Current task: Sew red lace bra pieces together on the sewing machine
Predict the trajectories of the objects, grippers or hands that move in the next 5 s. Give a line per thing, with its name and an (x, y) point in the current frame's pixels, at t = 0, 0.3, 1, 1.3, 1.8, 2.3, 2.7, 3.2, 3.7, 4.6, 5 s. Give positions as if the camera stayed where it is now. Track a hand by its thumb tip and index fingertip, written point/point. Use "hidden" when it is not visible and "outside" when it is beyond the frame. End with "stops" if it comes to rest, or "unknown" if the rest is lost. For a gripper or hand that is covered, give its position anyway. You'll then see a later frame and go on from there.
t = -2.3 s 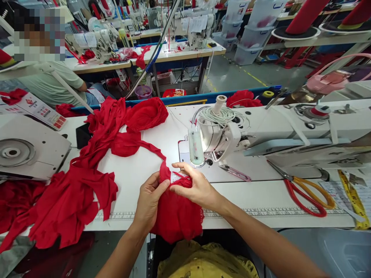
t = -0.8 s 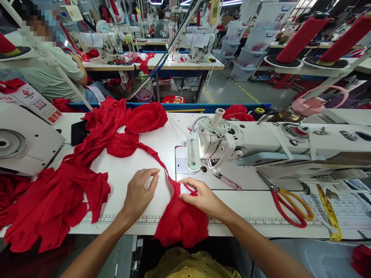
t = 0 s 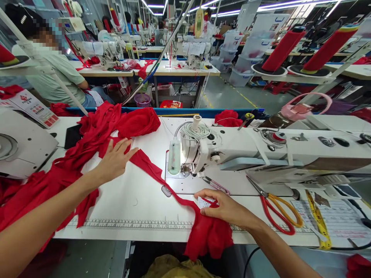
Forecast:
red lace bra piece with band and white label: (206, 228) (211, 226) (216, 226) (219, 226) (224, 211) (221, 203) (214, 207) (213, 203) (213, 203) (213, 203) (221, 197)
red lace bra cup: (114, 147) (114, 147) (114, 147) (114, 147) (114, 147) (114, 147) (114, 147) (119, 150) (128, 156) (158, 198) (157, 206)
left hand: (125, 158)/(140, 150) (157, 173)/(162, 167) (156, 171)/(158, 175) (158, 155)/(159, 157) (178, 192)/(182, 179) (181, 190)/(185, 177) (150, 168)/(152, 165) (124, 149)/(121, 143) (127, 167)/(133, 166) (162, 166)/(162, 172) (171, 180)/(165, 181)
right hand: (201, 210)/(194, 197) (206, 217)/(195, 203) (208, 218)/(197, 204) (211, 219)/(200, 206) (210, 200)/(199, 192) (209, 169)/(208, 171) (223, 184)/(216, 175) (182, 223)/(172, 223) (138, 182)/(136, 189) (170, 212)/(177, 221) (184, 187)/(180, 184)

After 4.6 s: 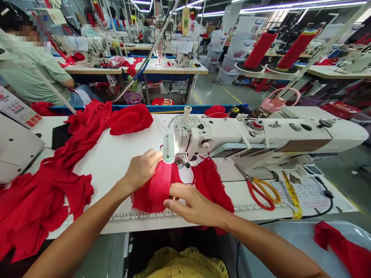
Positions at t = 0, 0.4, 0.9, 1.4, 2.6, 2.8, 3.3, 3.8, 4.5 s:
red lace bra piece with band and white label: (209, 185) (212, 183) (212, 178) (213, 179) (215, 182) (215, 181) (212, 198) stops
red lace bra cup: (154, 189) (154, 198) (154, 197) (153, 197) (156, 199) (158, 199) (159, 192) stops
left hand: (157, 159)/(157, 166) (166, 173)/(161, 175) unknown
right hand: (166, 199)/(174, 207) (179, 178)/(175, 176) (180, 180)/(177, 180) (181, 179)/(177, 177) (178, 175)/(175, 166) (179, 175)/(175, 167) (192, 166)/(191, 172) (192, 167)/(190, 171) (195, 162)/(191, 167)

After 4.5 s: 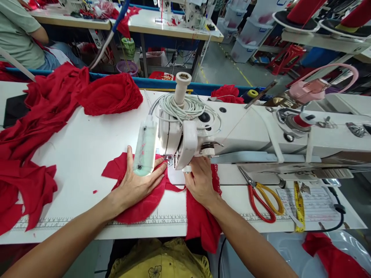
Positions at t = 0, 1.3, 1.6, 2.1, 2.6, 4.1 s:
red lace bra piece with band and white label: (202, 215) (210, 240) (216, 229) (206, 240) (250, 257) (237, 199)
red lace bra cup: (139, 195) (131, 179) (135, 186) (135, 186) (135, 186) (132, 175)
left hand: (160, 175)/(169, 166) (146, 190)/(156, 180) (192, 239)/(191, 229) (216, 223)/(199, 217) (201, 214)/(206, 214) (136, 177)/(149, 176)
right hand: (188, 162)/(182, 167) (181, 193)/(179, 197) (185, 178)/(183, 179) (200, 263)/(210, 243) (259, 232)/(237, 222) (173, 190)/(165, 178)

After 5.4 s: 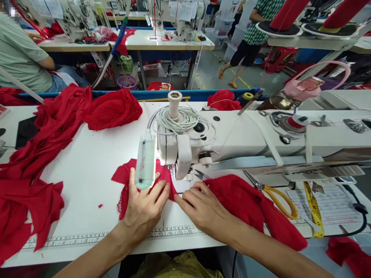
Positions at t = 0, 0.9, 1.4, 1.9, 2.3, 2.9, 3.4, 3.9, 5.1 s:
red lace bra piece with band and white label: (238, 197) (244, 199) (241, 246) (178, 244) (178, 242) (179, 233) (180, 239) (180, 233) (175, 236)
red lace bra cup: (142, 188) (144, 185) (140, 173) (137, 175) (142, 176) (142, 179) (147, 180) (146, 176) (151, 167)
left hand: (159, 192)/(170, 185) (157, 183)/(169, 173) (156, 180)/(168, 179) (156, 183)/(167, 183) (153, 183)/(167, 184) (159, 179)/(168, 176) (156, 185)/(168, 183) (159, 180)/(169, 173) (159, 186)/(170, 180)
right hand: (187, 199)/(176, 198) (195, 188)/(183, 183) outside/(175, 244) (182, 191)/(166, 190) (183, 195)/(169, 194) (186, 193)/(169, 189) (183, 196)/(170, 195) (188, 190)/(171, 185) (186, 195)/(170, 191)

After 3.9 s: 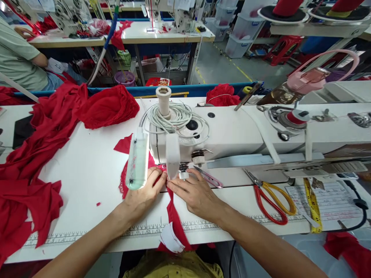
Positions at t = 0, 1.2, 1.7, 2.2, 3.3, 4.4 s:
red lace bra piece with band and white label: (176, 230) (171, 233) (165, 233) (163, 233) (170, 233) (109, 215)
red lace bra cup: (142, 175) (147, 166) (147, 160) (147, 161) (143, 170) (137, 167)
left hand: (156, 178)/(165, 171) (156, 184)/(166, 178) (151, 178)/(166, 174) (155, 185)/(166, 178) (166, 252)/(172, 238) (97, 203)/(105, 194)
right hand: (185, 188)/(168, 183) (183, 192)/(167, 189) (181, 192)/(166, 187) (179, 192)/(166, 186) (171, 235)/(173, 238) (163, 177)/(160, 180)

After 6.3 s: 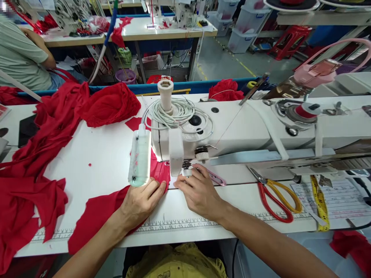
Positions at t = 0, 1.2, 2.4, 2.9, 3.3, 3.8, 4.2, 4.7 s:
red lace bra piece with band and white label: (106, 212) (106, 211) (105, 211) (103, 195) (128, 204) (107, 215) (130, 225) (146, 212)
red lace bra cup: (154, 168) (153, 165) (150, 162) (150, 157) (150, 158) (152, 164) (150, 160) (137, 158)
left hand: (158, 189)/(168, 185) (164, 184)/(169, 174) (164, 186)/(170, 174) (162, 177)/(169, 170) unknown
right hand: (186, 184)/(175, 186) (187, 185)/(172, 185) (183, 185)/(171, 185) (184, 183)/(173, 181) (186, 181)/(169, 176) (186, 177)/(169, 172) (188, 177)/(170, 173) (169, 185)/(165, 189)

